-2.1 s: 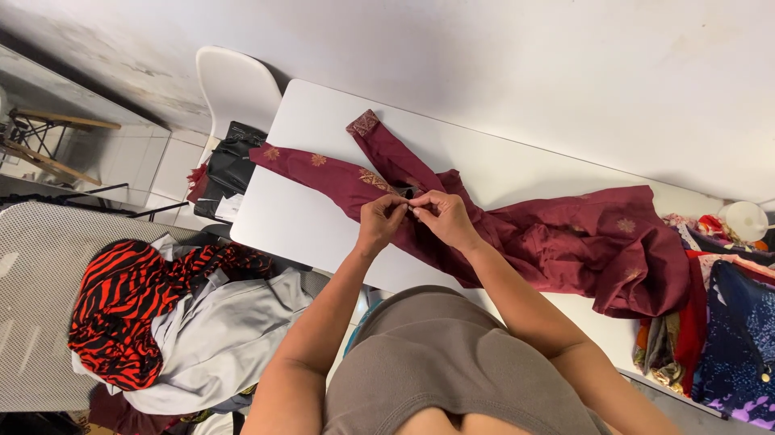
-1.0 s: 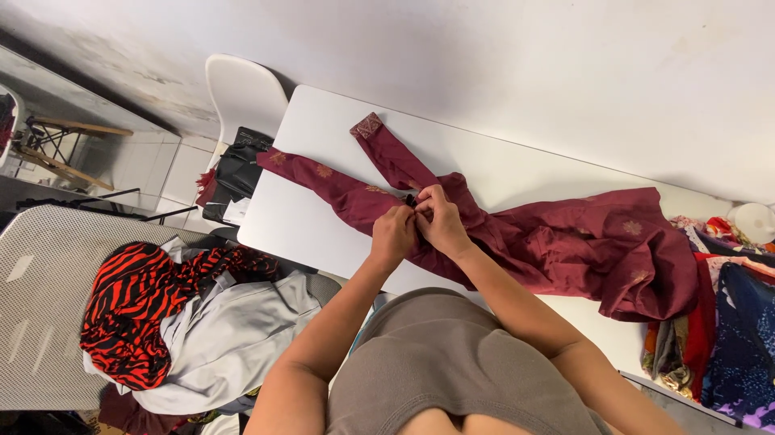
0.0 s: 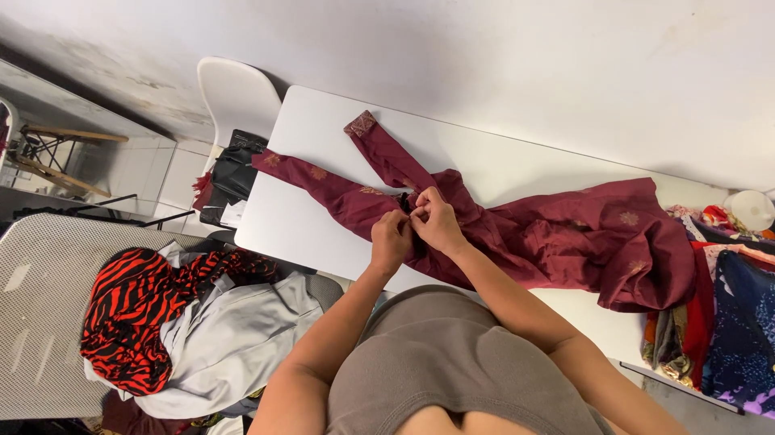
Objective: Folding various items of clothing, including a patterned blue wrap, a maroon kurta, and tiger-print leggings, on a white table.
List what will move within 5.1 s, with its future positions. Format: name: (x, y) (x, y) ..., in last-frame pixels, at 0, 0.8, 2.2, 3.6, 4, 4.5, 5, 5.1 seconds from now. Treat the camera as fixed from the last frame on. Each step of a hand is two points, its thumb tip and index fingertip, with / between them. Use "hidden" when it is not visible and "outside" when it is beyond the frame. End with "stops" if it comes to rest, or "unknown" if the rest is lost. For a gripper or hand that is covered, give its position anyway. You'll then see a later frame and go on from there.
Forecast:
maroon kurta with gold trim: (515, 232) (516, 233) (520, 248) (478, 135) (460, 185) (444, 194) (450, 196) (464, 189)
left hand: (408, 221)/(405, 219) (410, 223)/(408, 218) (421, 228)/(439, 207) (151, 121)/(151, 113) (213, 181)/(210, 178) (225, 188)/(220, 183) (210, 188)/(204, 187) (188, 182)/(178, 184)
right hand: (412, 214)/(421, 204) (414, 215)/(423, 203) (463, 240)/(468, 225) (735, 248)/(746, 249) (607, 321)/(610, 302) (597, 325)/(607, 324) (637, 314)/(651, 299) (694, 307)/(701, 287)

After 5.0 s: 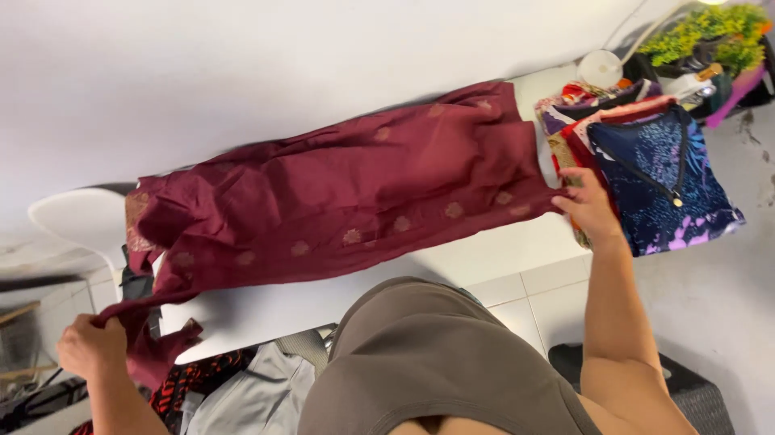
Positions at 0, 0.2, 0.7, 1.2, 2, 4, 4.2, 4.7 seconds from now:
maroon kurta with gold trim: (339, 196) (340, 186) (322, 211) (361, 260) (382, 239) (314, 115) (344, 186) (365, 215)
left hand: (111, 321)/(104, 323) (81, 330)/(72, 339) outside outside (168, 266)/(164, 264) unknown
right hand: (552, 203)/(556, 183) (584, 175)/(579, 156) (646, 161)/(654, 161) (682, 166)/(671, 178) (634, 149)/(626, 145) (637, 99)/(635, 88) (616, 139)/(613, 127) (570, 196)/(588, 189)

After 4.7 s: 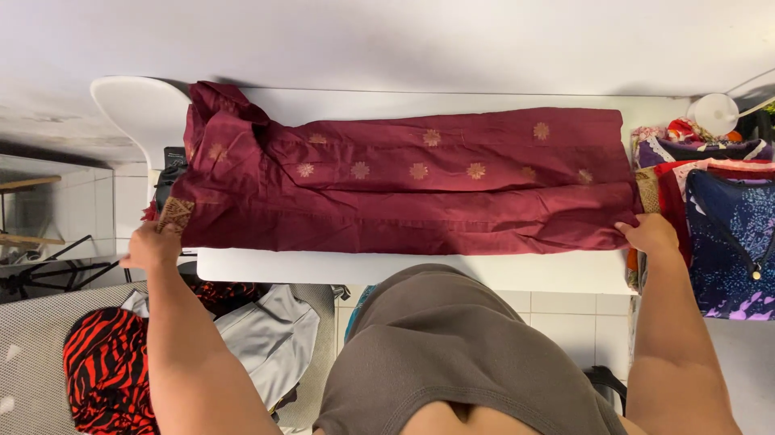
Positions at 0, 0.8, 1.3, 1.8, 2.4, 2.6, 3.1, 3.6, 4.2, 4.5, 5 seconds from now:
maroon kurta with gold trim: (406, 187) (386, 208) (393, 205) (391, 200) (359, 204) (333, 207) (334, 204) (381, 213) (380, 196) stops
left hand: (169, 225)/(161, 227) (166, 251)/(150, 246) (249, 237)/(210, 219) (224, 249)/(180, 236) (250, 251)/(203, 241) (249, 251)/(204, 242) (251, 250)/(203, 240) (210, 257)/(192, 243) (177, 214)/(177, 220) (174, 208)/(175, 219) (170, 244)/(162, 244)
right hand: (613, 225)/(631, 223) (597, 239)/(615, 235) (544, 212)/(562, 182) (506, 150)/(521, 139) (238, 140)/(252, 155) (206, 131)/(211, 139) (107, 52)/(90, 41) (340, 207)/(334, 219) (359, 239)/(380, 221) (361, 238)/(377, 221) (381, 225)/(378, 214)

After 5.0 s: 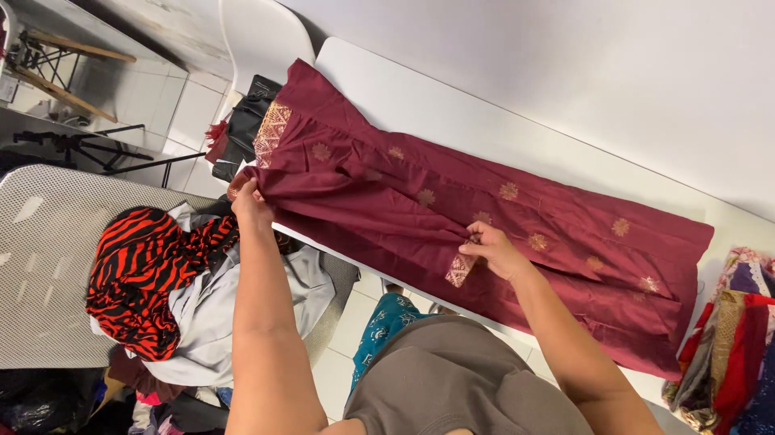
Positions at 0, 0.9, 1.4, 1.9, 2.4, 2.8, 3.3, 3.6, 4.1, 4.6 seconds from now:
maroon kurta with gold trim: (472, 220) (472, 228) (471, 230) (470, 231) (449, 228) (466, 217) (486, 207) (488, 228) (472, 249) (489, 263)
left hand: (252, 175)/(245, 172) (254, 194)/(246, 183) (272, 209)/(252, 188) (340, 211)/(318, 186) (366, 209)/(345, 176) (393, 142)/(386, 114) (387, 105)/(381, 104) (335, 140)/(333, 153) (334, 233)/(333, 230) (351, 170)/(335, 159)
right hand: (461, 249)/(461, 237) (496, 281)/(500, 253) (502, 297)/(507, 269) (498, 300)/(508, 264) (648, 255)/(662, 243) (715, 231)/(739, 232) (761, 231)/(770, 230) (767, 281)/outside (685, 324)/(683, 314) (645, 304)/(675, 287)

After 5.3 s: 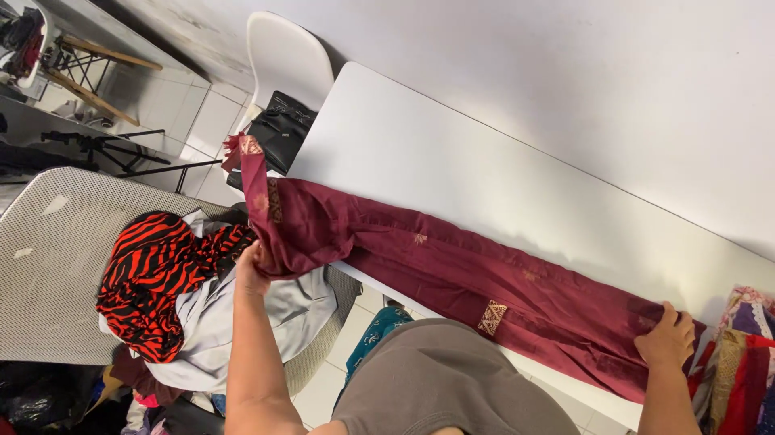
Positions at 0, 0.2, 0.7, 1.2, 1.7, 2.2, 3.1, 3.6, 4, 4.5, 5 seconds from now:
maroon kurta with gold trim: (466, 275) (464, 272) (466, 274) (461, 283) (465, 268) (479, 261) (483, 244) (496, 266) (503, 262) (505, 264) (510, 268)
left hand: (248, 245)/(256, 238) (254, 216)/(251, 227) (199, 262)/(169, 274) (269, 169)/(257, 177) (282, 123)/(275, 135) (270, 156)/(248, 161) (253, 216)/(251, 220) (344, 166)/(361, 148) (383, 187)/(392, 154) (346, 189)/(356, 171) (354, 145)/(360, 138)
right hand: (639, 339)/(668, 300) (638, 342)/(667, 303) (641, 337)/(669, 298) (644, 354)/(663, 316) (680, 366)/(679, 361) (648, 328)/(669, 312) (485, 251)/(491, 229) (456, 191)/(457, 157) (521, 228)/(525, 218) (530, 281)/(563, 260) (565, 287)/(564, 284)

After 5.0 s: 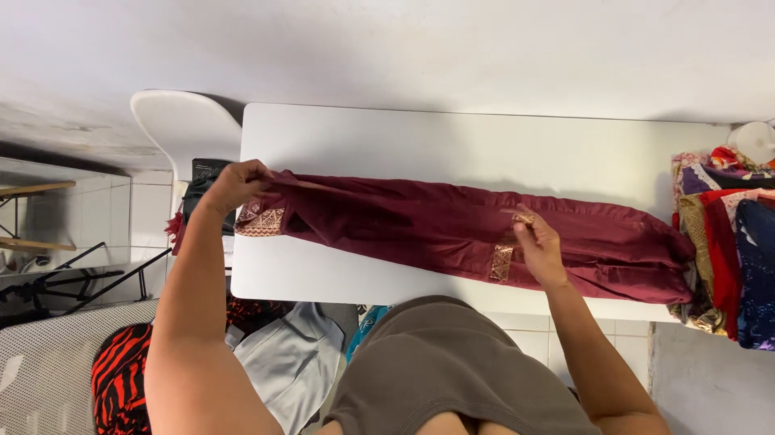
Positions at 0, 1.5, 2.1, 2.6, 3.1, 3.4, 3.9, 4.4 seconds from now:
maroon kurta with gold trim: (466, 232) (457, 232) (433, 229) (430, 223) (415, 224) (393, 218) (333, 219) (341, 207)
left hand: (271, 187)/(274, 179) (339, 193)/(307, 165) (422, 215)/(401, 179) (451, 230)/(440, 191) (506, 258)/(484, 215) (463, 225)/(451, 204) (262, 241)/(291, 206) (308, 215)/(302, 199)
right hand: (511, 226)/(509, 223) (498, 214)/(516, 212) (600, 270)/(624, 273) (648, 250)/(689, 246) (633, 227)/(639, 214) (564, 209)/(575, 176) (414, 214)/(420, 183) (456, 222)/(458, 224)

